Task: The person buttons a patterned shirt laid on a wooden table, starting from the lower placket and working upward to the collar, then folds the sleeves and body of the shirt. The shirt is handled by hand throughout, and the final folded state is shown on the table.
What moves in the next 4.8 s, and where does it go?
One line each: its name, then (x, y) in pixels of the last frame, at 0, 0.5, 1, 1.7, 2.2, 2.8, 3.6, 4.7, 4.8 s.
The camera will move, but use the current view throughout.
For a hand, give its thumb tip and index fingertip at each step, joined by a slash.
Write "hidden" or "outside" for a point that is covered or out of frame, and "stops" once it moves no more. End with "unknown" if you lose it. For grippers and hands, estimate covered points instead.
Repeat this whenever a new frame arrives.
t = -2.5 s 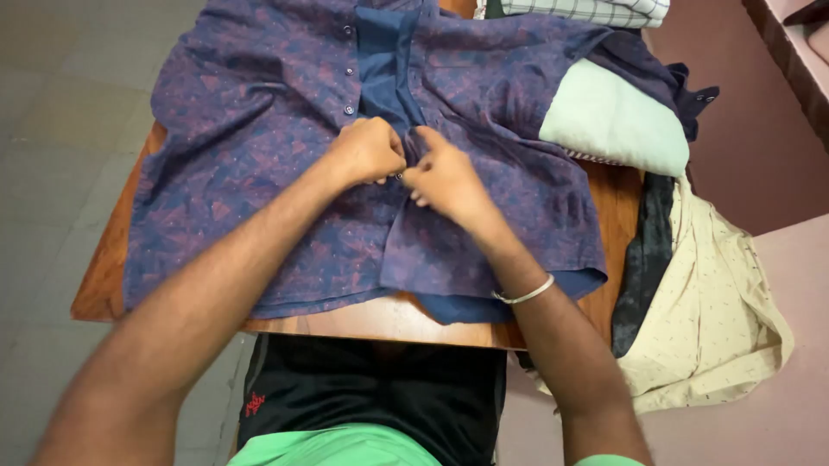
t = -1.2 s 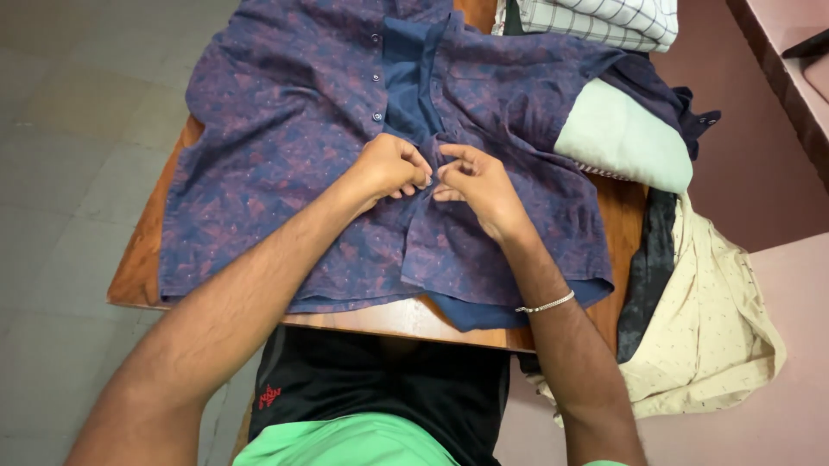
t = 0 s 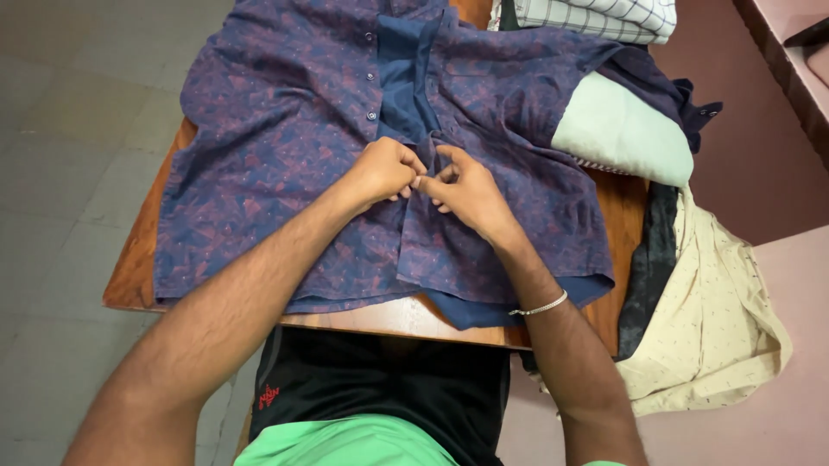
left hand: (415, 176)/(423, 177) (425, 189)/(418, 177) (417, 188)/(419, 178) (423, 183)/(426, 177) (423, 182)/(426, 177) (423, 184)/(426, 178) (435, 171)/(427, 175) (419, 177)/(417, 168) (419, 176)/(418, 169)
right hand: (420, 183)/(439, 150) (422, 171)/(441, 152) (440, 191)/(440, 155) (437, 175)/(437, 148) (442, 171)/(438, 157) (438, 178)/(436, 160) (435, 181)/(434, 157) stops

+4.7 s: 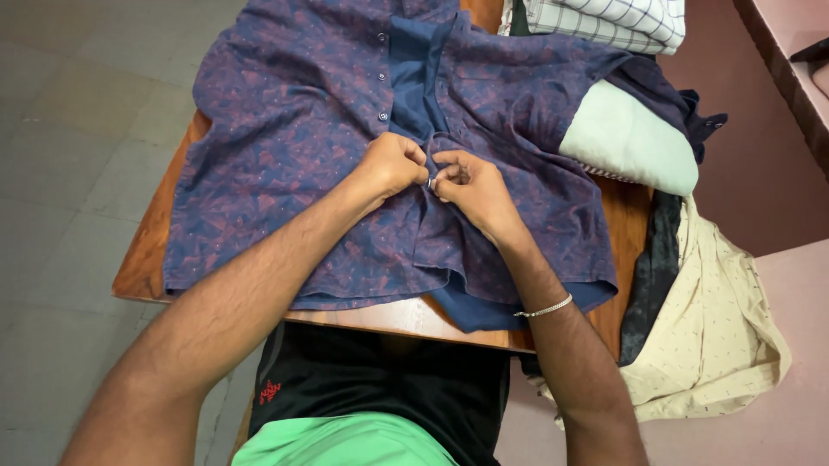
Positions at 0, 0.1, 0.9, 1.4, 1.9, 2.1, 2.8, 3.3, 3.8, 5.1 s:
purple and blue patterned shirt: (405, 149) (405, 149) (405, 150) (405, 148) (404, 150) (392, 150) (394, 184) (392, 190) (397, 176) (394, 175)
left hand: (425, 177)/(423, 169) (426, 177)/(424, 169) (426, 176)/(427, 169) (427, 174)/(430, 169) (430, 170)/(425, 163) (402, 175)/(395, 166) (330, 253)/(326, 237) (396, 181)/(385, 181) (421, 160)/(414, 172) (404, 151)/(390, 155)
right hand: (437, 184)/(434, 159) (437, 184)/(434, 159) (437, 182)/(434, 159) (441, 183)/(429, 164) (449, 189)/(449, 167) (475, 267)/(471, 227) (574, 373)/(569, 363) (495, 240)/(498, 222) (459, 135)/(460, 116) (434, 169)/(432, 148)

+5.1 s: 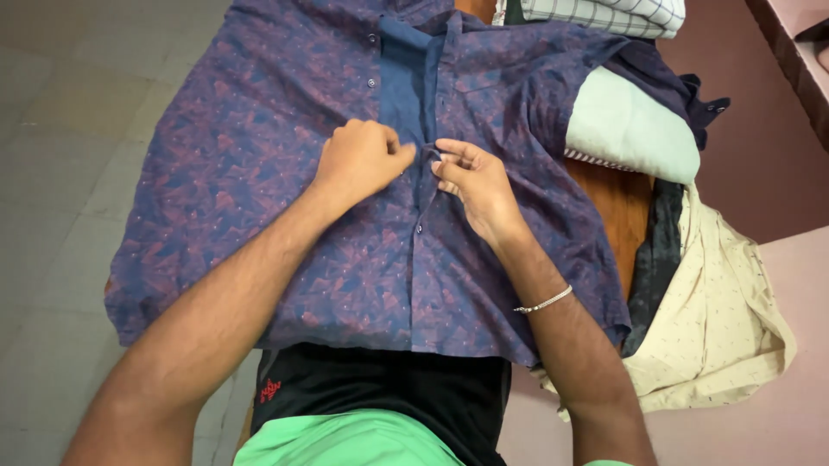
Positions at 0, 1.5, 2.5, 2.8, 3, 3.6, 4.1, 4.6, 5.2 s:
purple and blue patterned shirt: (399, 171) (395, 173) (397, 174) (397, 175) (396, 175) (395, 178) (399, 185) (395, 204) (398, 199)
left hand: (409, 146)/(394, 150) (407, 162)/(408, 160) (411, 163)/(400, 163) (413, 165)/(398, 161) (407, 161)/(403, 147) (412, 166)/(411, 145) (393, 153)/(378, 145) (411, 178)/(397, 177) (419, 124)/(416, 125)
right hand: (439, 163)/(437, 142) (432, 165)/(425, 150) (431, 164)/(423, 148) (429, 164)/(421, 149) (431, 164)/(423, 149) (419, 167)/(417, 157) (447, 174)/(446, 162) (467, 233)/(469, 227) (448, 138)/(458, 122)

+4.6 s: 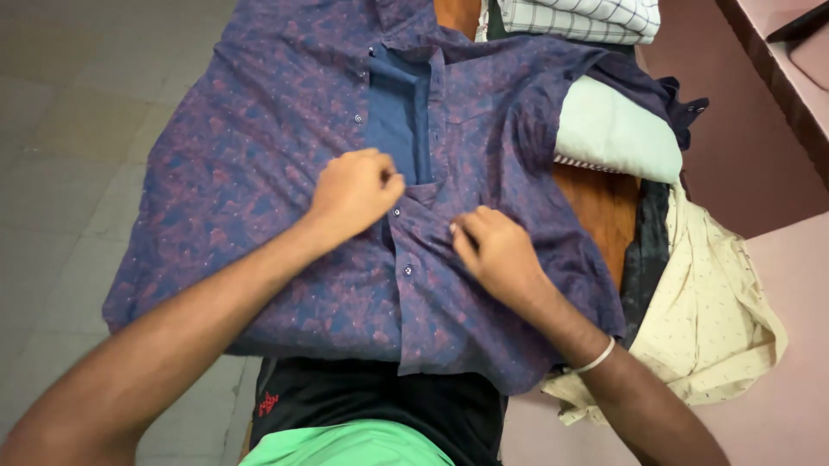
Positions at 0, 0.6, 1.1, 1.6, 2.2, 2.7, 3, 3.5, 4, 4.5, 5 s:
left hand: (400, 179)/(387, 178) (407, 127)/(404, 128) (358, 163)/(356, 152) (355, 165)/(353, 152) (385, 135)/(388, 130) (389, 133)/(392, 130) (391, 134)/(392, 131) (398, 131)/(396, 131) (392, 137)/(392, 127) (392, 135)/(393, 135) (392, 138)/(392, 137)
right hand: (456, 229)/(458, 224) (436, 140)/(445, 126) (431, 139)/(438, 120) (433, 137)/(437, 122) (415, 129)/(420, 115) (407, 138)/(409, 121) (407, 138)/(412, 121) (410, 136)/(415, 117) (416, 134)/(414, 121) stops

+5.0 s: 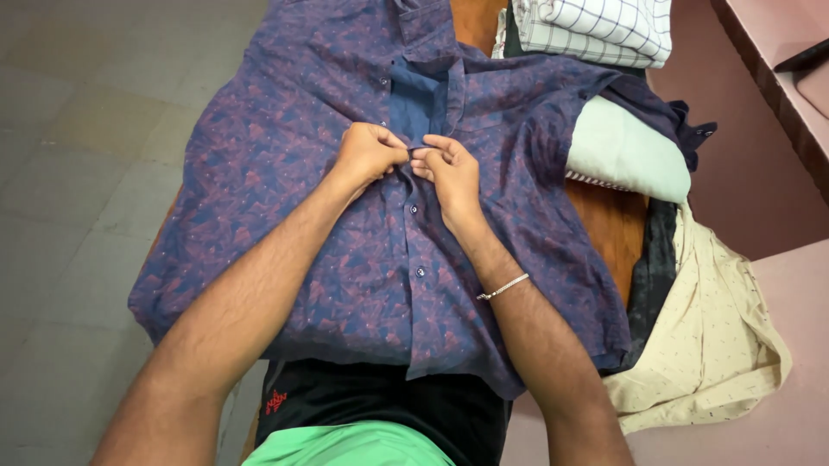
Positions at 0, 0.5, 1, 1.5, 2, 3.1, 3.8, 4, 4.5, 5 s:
purple and blue patterned shirt: (402, 208) (400, 208) (399, 209) (401, 209) (400, 208) (407, 218) (404, 229) (403, 225) (397, 219) (400, 218)
left hand: (405, 153)/(405, 151) (406, 154)/(401, 150) (405, 152)/(403, 149) (410, 152)/(401, 152) (408, 148)/(403, 150) (403, 179)/(390, 172) (385, 156)/(378, 149) (377, 143)/(376, 135) (392, 129)/(387, 136) (401, 133)/(397, 141)
right hand: (430, 152)/(426, 139) (422, 154)/(422, 139) (419, 157)/(422, 139) (421, 155)/(423, 140) (421, 154)/(426, 135) (452, 179)/(452, 168) (431, 153)/(459, 147) (424, 149)/(452, 126) (411, 139)/(416, 120) (412, 138)/(416, 120)

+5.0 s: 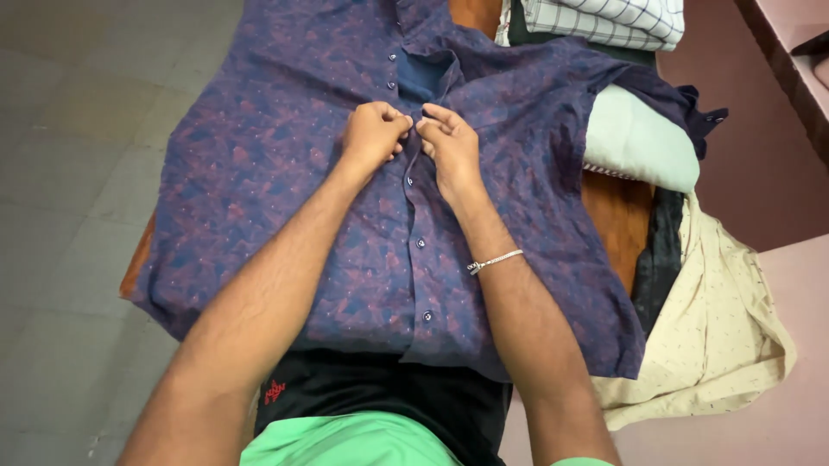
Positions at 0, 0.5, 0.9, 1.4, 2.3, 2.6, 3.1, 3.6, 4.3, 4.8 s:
purple and blue patterned shirt: (405, 207) (405, 209) (406, 208) (407, 209) (406, 208) (405, 208) (405, 208) (405, 208) (408, 210) (414, 232)
left hand: (408, 119)/(404, 128) (407, 124)/(404, 128) (408, 123)/(404, 128) (409, 126)/(405, 132) (405, 122)/(401, 129) (410, 120)/(403, 130) (412, 125)/(400, 130) (405, 123)/(402, 128) (381, 118)/(378, 116) (379, 159)/(374, 149)
right hand: (419, 125)/(423, 106) (423, 125)/(427, 106) (421, 129)/(427, 109) (421, 130)/(425, 110) (424, 127)/(428, 106) (423, 127)/(427, 106) (429, 125)/(427, 108) (419, 127)/(424, 108) (446, 129)/(448, 114) (446, 186)/(441, 173)

